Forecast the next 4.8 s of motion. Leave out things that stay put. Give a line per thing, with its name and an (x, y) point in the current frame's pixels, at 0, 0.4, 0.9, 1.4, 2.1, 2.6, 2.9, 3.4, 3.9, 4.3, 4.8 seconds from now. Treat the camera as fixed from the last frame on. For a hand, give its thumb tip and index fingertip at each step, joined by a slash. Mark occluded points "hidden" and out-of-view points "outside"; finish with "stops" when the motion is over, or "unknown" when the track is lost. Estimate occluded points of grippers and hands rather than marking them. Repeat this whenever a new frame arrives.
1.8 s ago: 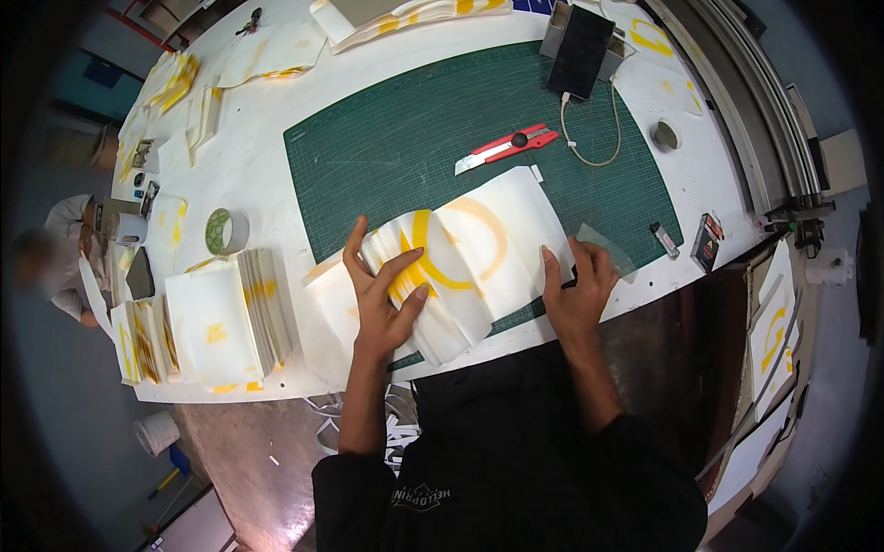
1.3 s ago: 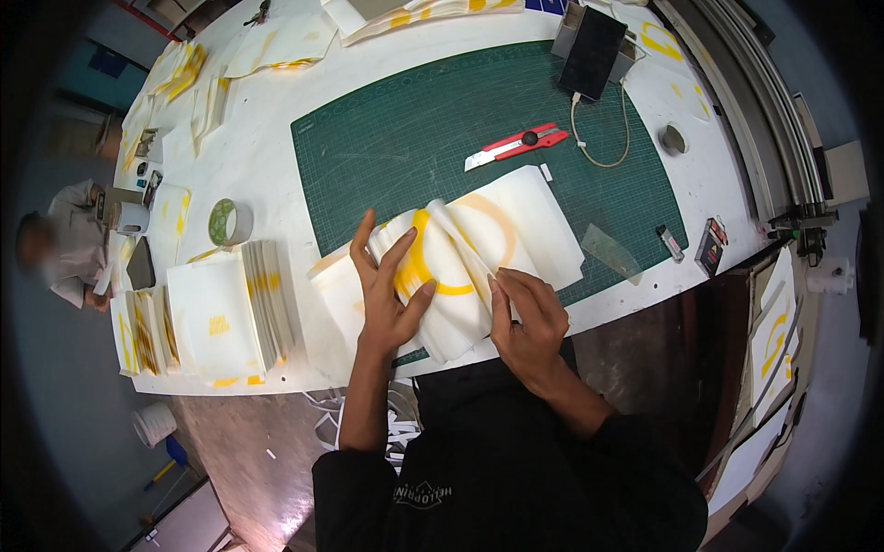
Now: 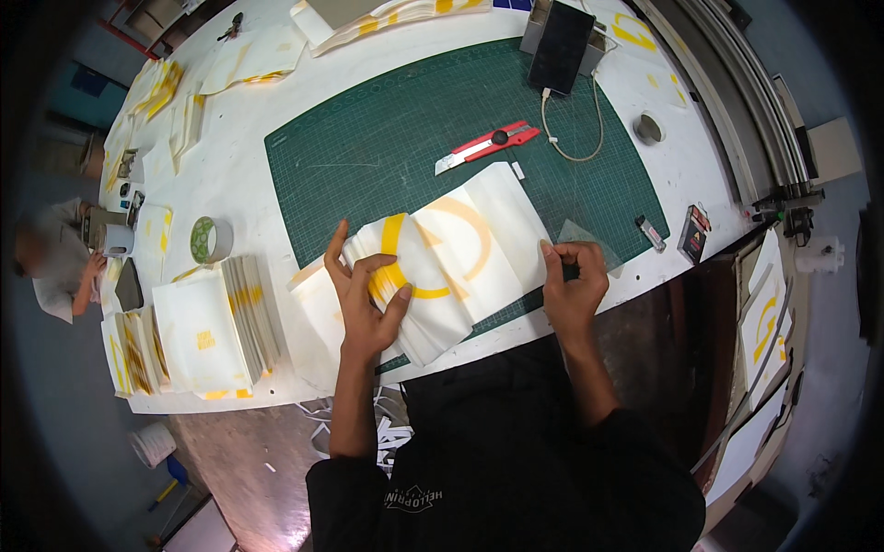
right hand: (546, 249)/(556, 248) (532, 267)/(538, 261) (470, 287)/(483, 271) (507, 280)/(525, 267) (502, 283)/(514, 265) (466, 298)/(475, 296) (423, 341)/(429, 332) (535, 255)/(554, 241) (547, 250)/(551, 254) (537, 252)/(550, 237) (534, 250)/(550, 241)

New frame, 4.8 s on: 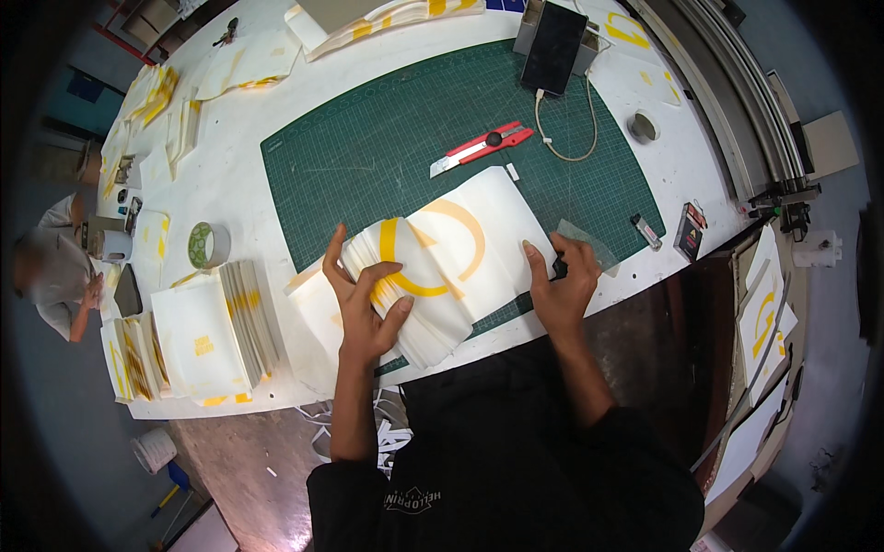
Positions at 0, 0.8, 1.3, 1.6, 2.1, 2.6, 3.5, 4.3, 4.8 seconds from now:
right hand: (530, 250)/(546, 241) (539, 252)/(544, 246) (487, 266)/(496, 257) (429, 319)/(431, 309) (519, 269)/(531, 254) (451, 301)/(460, 282) (486, 272)/(501, 254) (528, 257)/(544, 245) (464, 286)/(476, 266)

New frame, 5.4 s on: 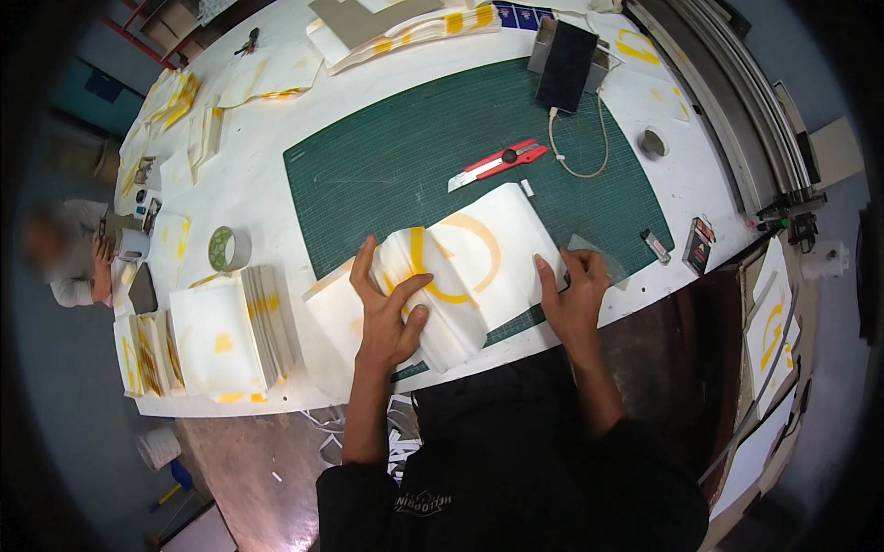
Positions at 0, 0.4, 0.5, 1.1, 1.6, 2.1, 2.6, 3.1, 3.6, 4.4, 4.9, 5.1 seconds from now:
right hand: (540, 267)/(560, 251) (543, 266)/(561, 253) (546, 261)/(564, 250) (555, 263)/(560, 255) (511, 280)/(518, 261) (491, 286)/(503, 273) (456, 318)/(462, 304) (484, 310)/(496, 292) (542, 262)/(558, 256) (547, 269)/(552, 254) (514, 288)/(522, 281) (501, 283)/(514, 267)

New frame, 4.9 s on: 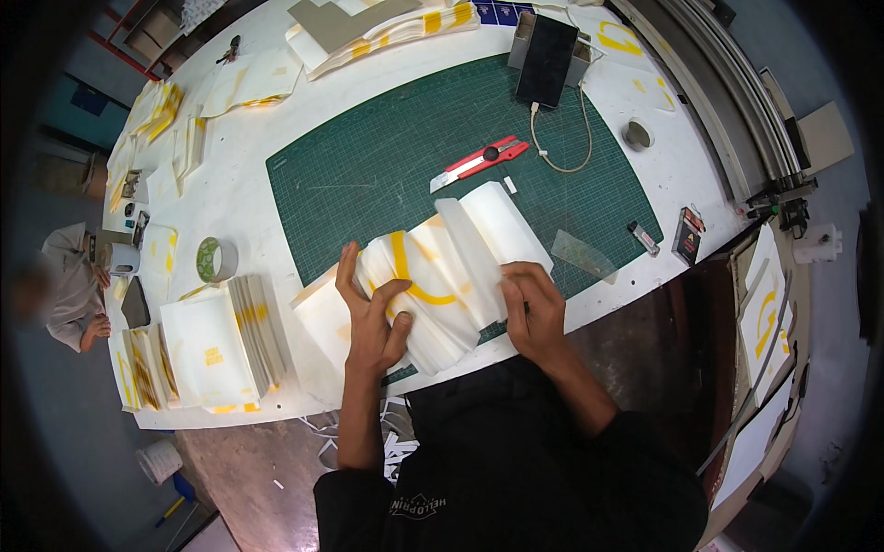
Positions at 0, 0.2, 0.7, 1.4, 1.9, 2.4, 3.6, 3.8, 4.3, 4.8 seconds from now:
right hand: (500, 287)/(507, 279) (486, 282)/(499, 265) (442, 338)/(446, 318) (438, 333)/(453, 272) (420, 372)/(424, 304) (520, 268)/(539, 249) (486, 281)/(497, 268) (464, 300)/(472, 282) (471, 321)/(477, 306) (529, 257)/(540, 258)

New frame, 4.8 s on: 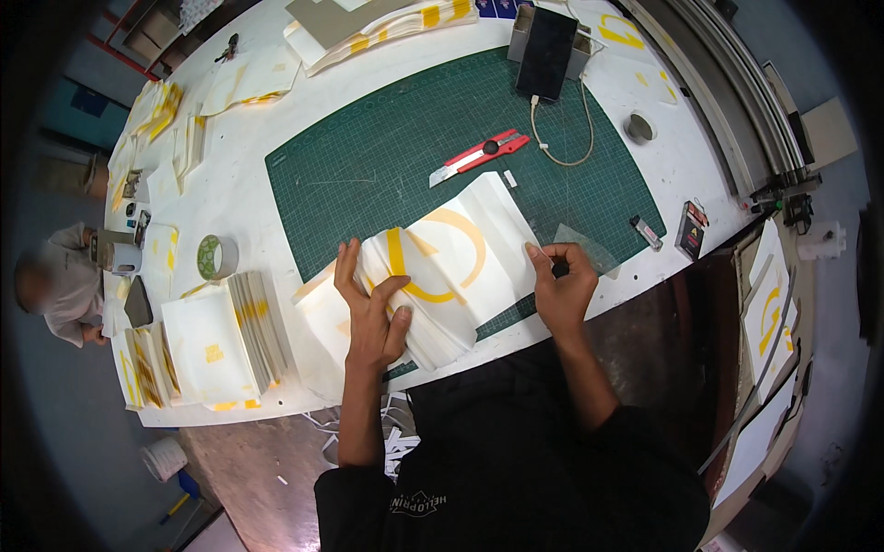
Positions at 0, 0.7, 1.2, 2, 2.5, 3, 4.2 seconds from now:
right hand: (531, 251)/(542, 252) (490, 286)/(493, 269) (438, 335)/(439, 318) (534, 247)/(544, 250) (532, 259)/(534, 243) (526, 259)/(533, 237) (438, 336)/(437, 317)

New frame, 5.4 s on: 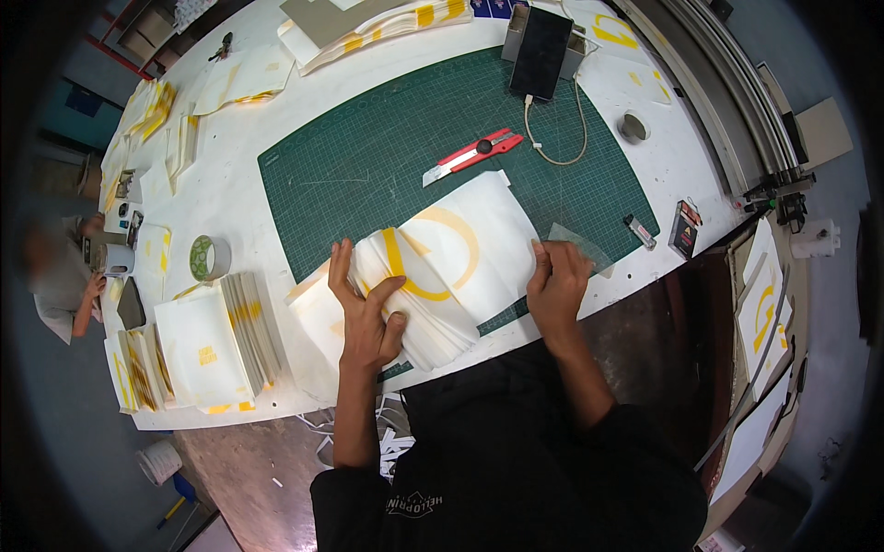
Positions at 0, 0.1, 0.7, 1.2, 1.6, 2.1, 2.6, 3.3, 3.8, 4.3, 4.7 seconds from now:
right hand: (535, 253)/(537, 247) (534, 255)/(536, 245) (515, 268)/(519, 252) (493, 276)/(503, 271) (448, 319)/(456, 314) (503, 277)/(520, 260) (530, 258)/(538, 252) (455, 299)/(460, 286) (479, 320)/(484, 305) (473, 283)/(483, 271) (424, 363)/(431, 306)

